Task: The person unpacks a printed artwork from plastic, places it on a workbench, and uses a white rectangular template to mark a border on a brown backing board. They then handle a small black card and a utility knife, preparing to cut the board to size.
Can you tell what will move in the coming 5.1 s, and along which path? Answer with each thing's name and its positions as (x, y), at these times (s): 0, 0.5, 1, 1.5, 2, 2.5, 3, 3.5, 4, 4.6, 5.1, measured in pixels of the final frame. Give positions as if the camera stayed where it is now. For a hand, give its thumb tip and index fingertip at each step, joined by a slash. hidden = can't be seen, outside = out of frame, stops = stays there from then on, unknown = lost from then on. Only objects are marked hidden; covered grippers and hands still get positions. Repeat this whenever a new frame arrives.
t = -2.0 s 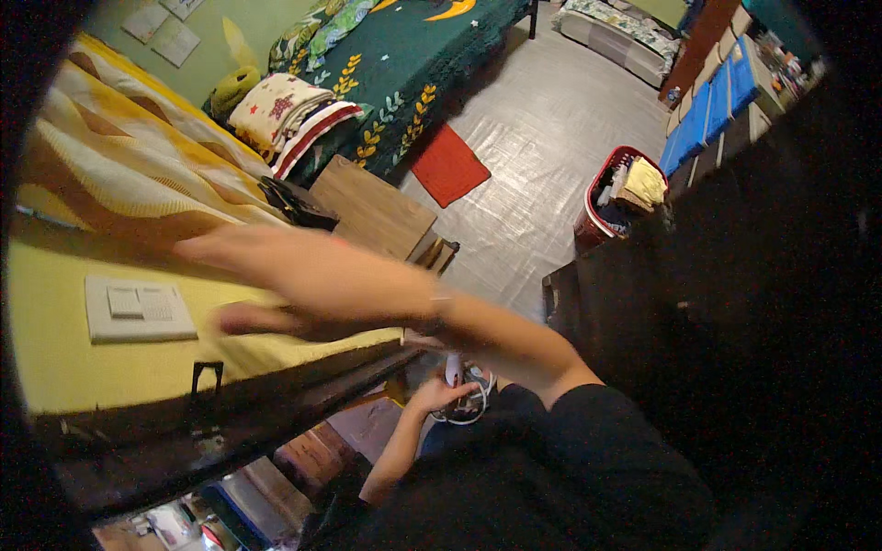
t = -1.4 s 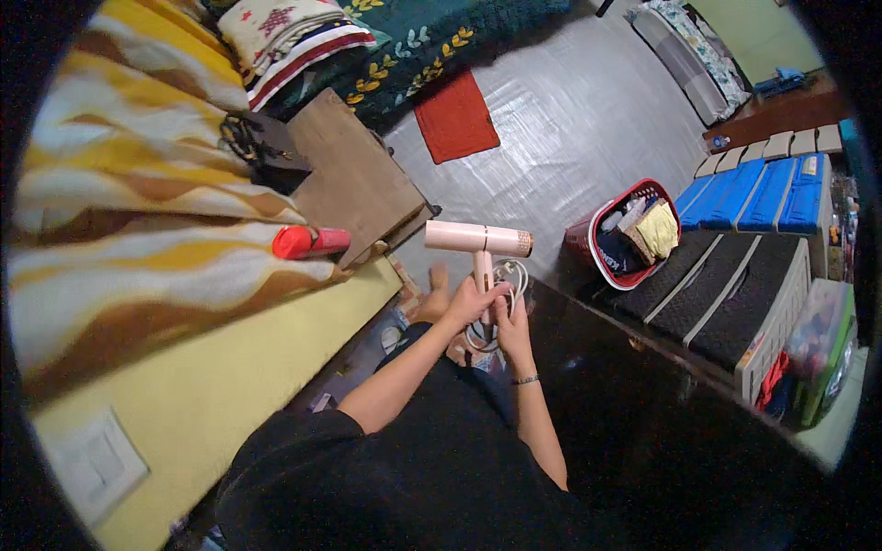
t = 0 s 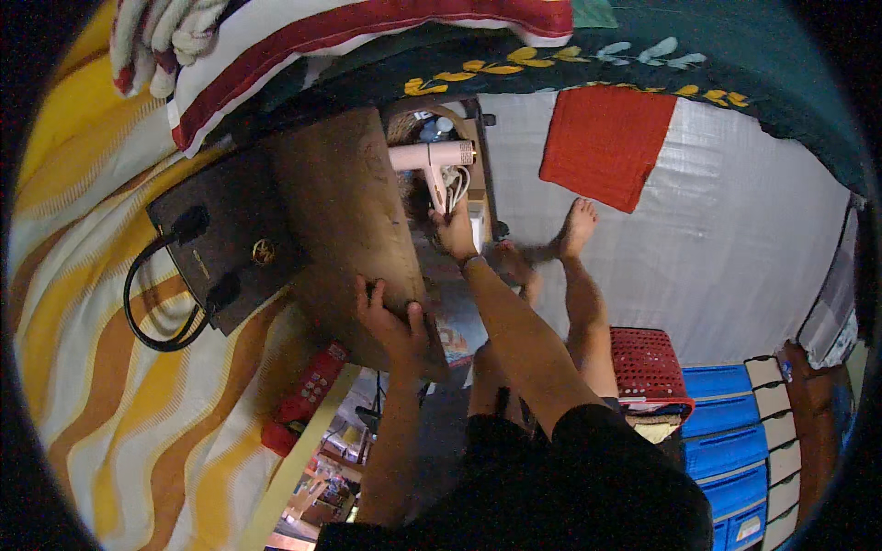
pink hair dryer with cord: (434, 163) (428, 146) (429, 144) (454, 135) hidden hidden hidden hidden hidden hidden hidden
left hand: (416, 300)/(378, 282) (418, 304)/(381, 285) (416, 303)/(380, 285) (422, 297)/(388, 277) (482, 419)/(480, 410) (515, 438)/(517, 432) (439, 400)/(445, 395) (390, 411)/(397, 406) (345, 403)/(354, 399) (294, 396)/(305, 385) (312, 384)/(329, 382)
right hand: (433, 206)/(454, 186) (406, 189)/(430, 163) (395, 186)/(440, 158) (466, 225)/(475, 211) (597, 284)/(601, 281) (557, 328)/(566, 325) outside/(201, 543) (278, 460)/(269, 444) (347, 429)/(354, 411) (335, 410)/(341, 395) (314, 393)/(319, 380)

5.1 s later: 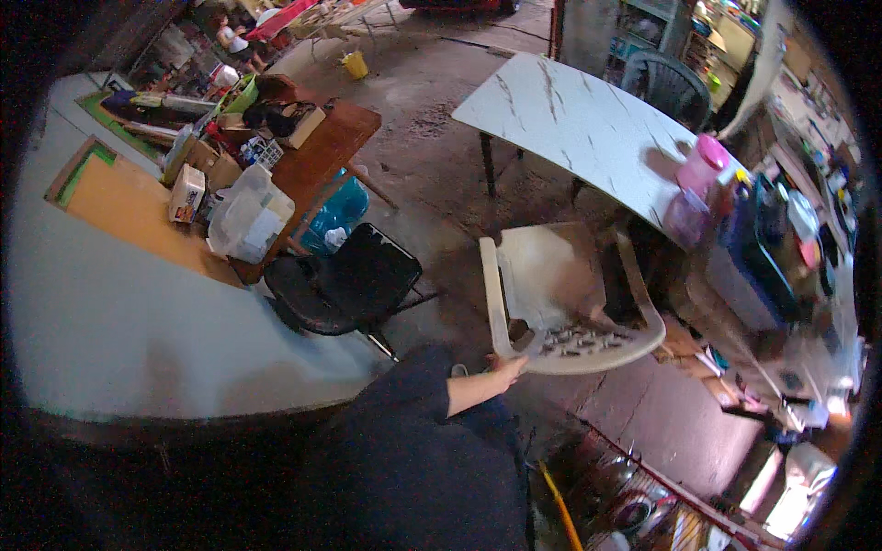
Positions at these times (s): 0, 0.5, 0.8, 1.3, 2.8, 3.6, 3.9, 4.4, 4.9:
beige plastic armchair: (565, 300) (563, 311) (563, 301) (584, 261) (505, 189) hidden hidden hidden hidden
left hand: (524, 355)/(502, 352) (505, 332)/(487, 315) (493, 327)/(482, 314) (508, 219)/(506, 218) (352, 175)/(350, 178) (367, 152)/(343, 157) (363, 130)/(357, 137) (368, 73)/(368, 81) (363, 69)/(361, 78)
right hand: (538, 485)/(541, 486) (599, 387)/(630, 364) (592, 387)/(614, 362) (574, 343)/(598, 320) (482, 162)/(490, 157) (470, 142)/(483, 138) (459, 142)/(469, 146) (446, 76)/(452, 83) (429, 48)/(435, 51)

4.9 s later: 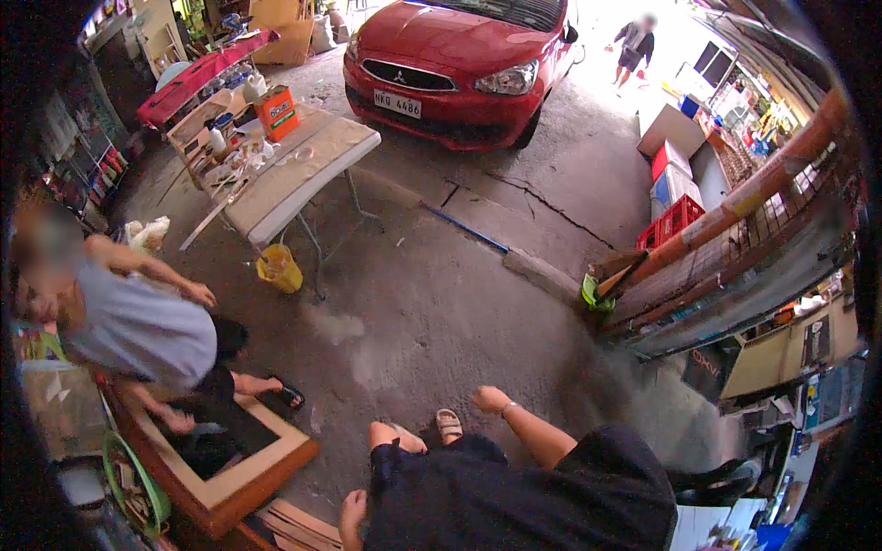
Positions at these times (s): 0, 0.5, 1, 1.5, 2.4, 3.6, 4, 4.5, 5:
left hand: (366, 491)/(364, 493) (326, 392)/(326, 393) (291, 322)/(292, 327) (292, 395)/(298, 406) (161, 284)/(166, 288) (160, 170)/(161, 173) (192, 131)/(196, 122) (209, 116)/(210, 114) (213, 110)/(214, 109)
right hand: (472, 402)/(480, 401) (371, 357)/(379, 353) (362, 297)/(368, 295) (284, 263)/(291, 261) (181, 242)/(189, 243) (197, 134)/(203, 135) (216, 130)/(224, 129) (211, 134)/(215, 135) (210, 138)/(211, 141)

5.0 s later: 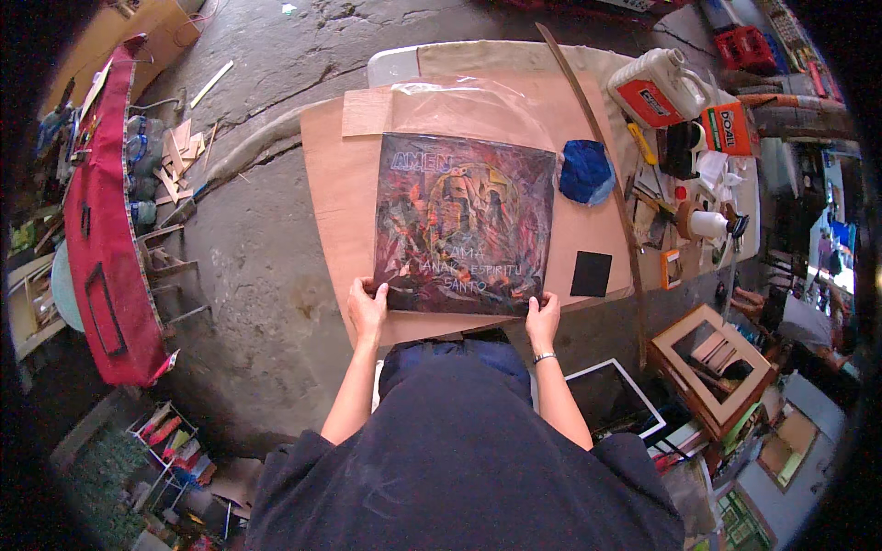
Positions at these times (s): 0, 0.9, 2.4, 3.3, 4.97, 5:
square dark red printed artwork: (463, 225) (464, 229) (466, 235) (467, 235) (473, 255) (476, 258)
clear plastic sleeve: (464, 211) (464, 215) (468, 225) (468, 222) (474, 250) (477, 253)
left hand: (382, 285)/(370, 282) (376, 291)/(372, 289) (369, 291)/(369, 291) (374, 292)/(373, 283) (336, 248)/(346, 228) (337, 248)/(346, 227)
right hand: (532, 298)/(542, 296) (540, 302)/(543, 300) (548, 304)/(550, 296) (547, 297)/(548, 288) (580, 277)/(576, 257) (581, 278)/(577, 258)

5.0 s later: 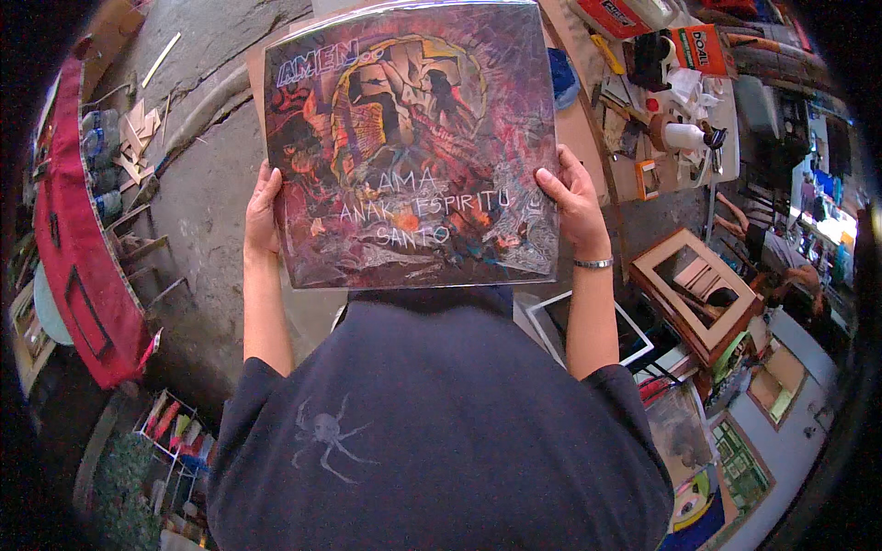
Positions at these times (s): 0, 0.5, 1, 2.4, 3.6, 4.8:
square dark red printed artwork: (413, 149) (421, 160) (404, 180) (380, 167) (392, 162) (374, 136)
clear plastic sleeve: (413, 143) (420, 154) (402, 174) (392, 162) (408, 156) (343, 98)
left hand: (278, 171)/(287, 150) (277, 194)/(284, 171) (216, 271)/(262, 203) (297, 201)/(285, 196) (301, 197)/(296, 197) (170, 188)/(181, 190)
right hand: (538, 170)/(533, 150) (552, 160)/(541, 136) (559, 164)/(545, 138) (497, 143)/(507, 135) (471, 131)/(463, 128) (519, 99)/(503, 91)

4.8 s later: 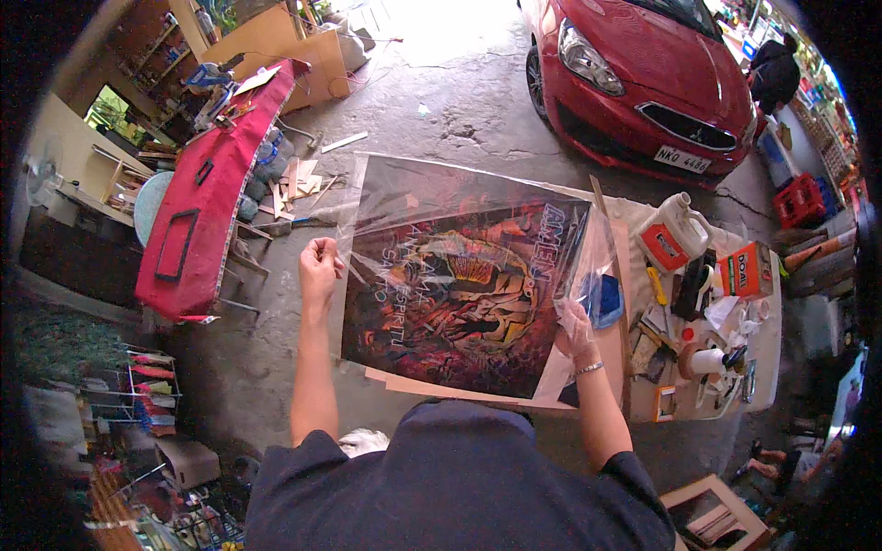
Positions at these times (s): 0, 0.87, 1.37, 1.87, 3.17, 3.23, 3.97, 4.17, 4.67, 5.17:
square dark red printed artwork: (462, 296) (605, 305) (599, 327) (601, 342) (595, 278) (597, 291) (558, 439) (476, 497) (420, 523) (449, 517)
clear plastic sleeve: (455, 262) (253, 258) (399, 387) (419, 359) (448, 213) (458, 220) (618, 196) (686, 233) (707, 429) (668, 460)
left hand: (331, 239)/(334, 246) (201, 274)/(196, 270) (378, 417)/(370, 411) (397, 370)/(424, 370) (452, 197)/(461, 196) (453, 209)/(456, 211) (603, 178)/(615, 180) (668, 230)/(683, 234) (666, 432)/(685, 435) (647, 433)/(653, 426)
right hand: (564, 307)/(556, 299) (683, 370)/(680, 359) (680, 402)/(672, 386) (679, 433)/(671, 420) (607, 386)/(600, 383) (599, 391)/(595, 386) (445, 436)/(455, 450) (367, 432)/(374, 451) (345, 438)/(332, 453) (368, 454)/(351, 467)

